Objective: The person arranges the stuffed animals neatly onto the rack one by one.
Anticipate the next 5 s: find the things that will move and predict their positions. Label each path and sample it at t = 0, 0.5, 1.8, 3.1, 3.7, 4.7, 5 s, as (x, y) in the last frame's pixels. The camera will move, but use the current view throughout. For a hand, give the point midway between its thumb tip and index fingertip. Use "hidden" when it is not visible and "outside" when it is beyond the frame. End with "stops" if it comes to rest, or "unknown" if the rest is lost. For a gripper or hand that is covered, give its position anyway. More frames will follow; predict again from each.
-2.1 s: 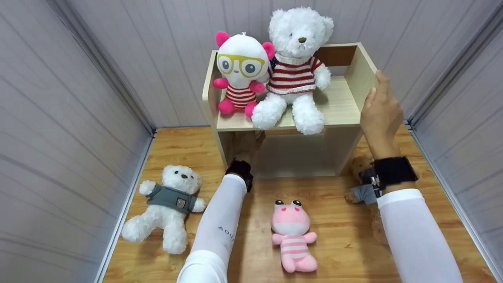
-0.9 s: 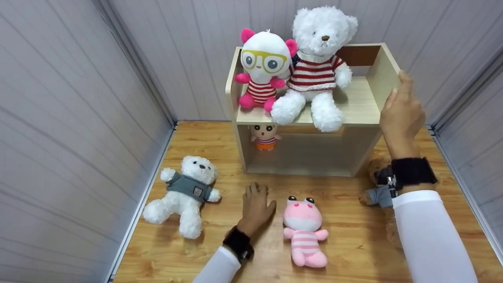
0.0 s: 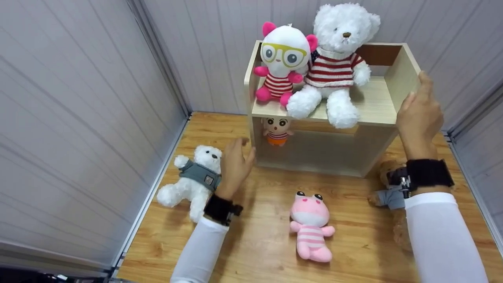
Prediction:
brown teddy bear in blue shirt: (393, 197) (393, 197) (393, 197) (410, 195) (410, 196) (408, 198) (401, 202)
left hand: (249, 144) (244, 86) (250, 77) stops
right hand: (415, 80) (416, 80) (415, 89) (418, 177) (413, 186) (403, 195) (397, 198)

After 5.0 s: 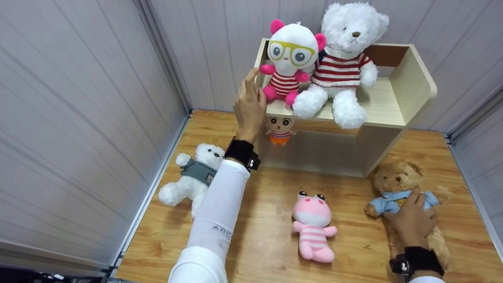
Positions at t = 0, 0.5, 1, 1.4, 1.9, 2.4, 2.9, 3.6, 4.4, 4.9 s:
brown teddy bear in blue shirt: (404, 203) (380, 211) (351, 185) (340, 154) (322, 141) (311, 137) (307, 137) (309, 136) stops
right hand: (399, 199) (379, 203) (352, 178) (342, 147) (329, 126) (312, 122) (313, 119) (327, 128) (340, 170) (430, 117)

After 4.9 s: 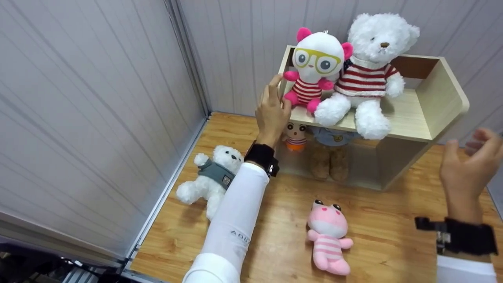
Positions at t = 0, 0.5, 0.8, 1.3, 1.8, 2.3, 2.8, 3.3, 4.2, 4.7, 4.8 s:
pink frog plush: (328, 237) (328, 237) (328, 237) (328, 237) (328, 237) (328, 237) (331, 238) (334, 239) (342, 226) (346, 220) (349, 216)
left hand: (280, 86) (279, 86) (280, 86) (281, 86) (279, 104) (315, 190) (334, 221) (333, 220) (343, 209) (346, 203) (349, 199)
right hand: (460, 133) (453, 97) (452, 98) (450, 101) (447, 102) (445, 102) (446, 100) (454, 98) stops

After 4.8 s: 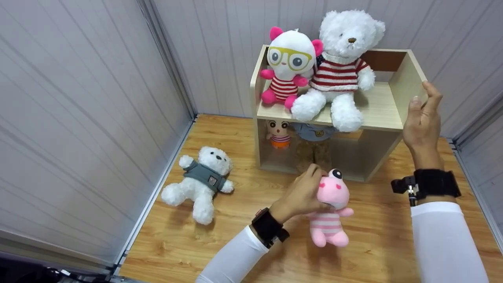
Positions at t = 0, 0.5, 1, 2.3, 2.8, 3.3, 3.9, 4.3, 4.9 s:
pink frog plush: (330, 208) (351, 171) (378, 94) (379, 80) stops
left hand: (329, 192) (345, 153) (366, 78) (367, 73) (356, 98) (280, 140) (230, 121) (238, 101) (206, 158)

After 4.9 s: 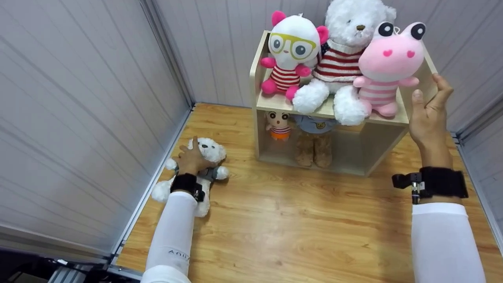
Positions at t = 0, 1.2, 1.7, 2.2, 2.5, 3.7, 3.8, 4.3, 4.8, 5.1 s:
white teddy bear in gray-green shirt: (200, 173) (239, 190) (268, 192) (313, 171) (332, 161) (364, 144) (366, 143) (359, 147) (359, 147) (353, 148)
left hand: (203, 148) (236, 162) (265, 162) (305, 144) (323, 133) unknown

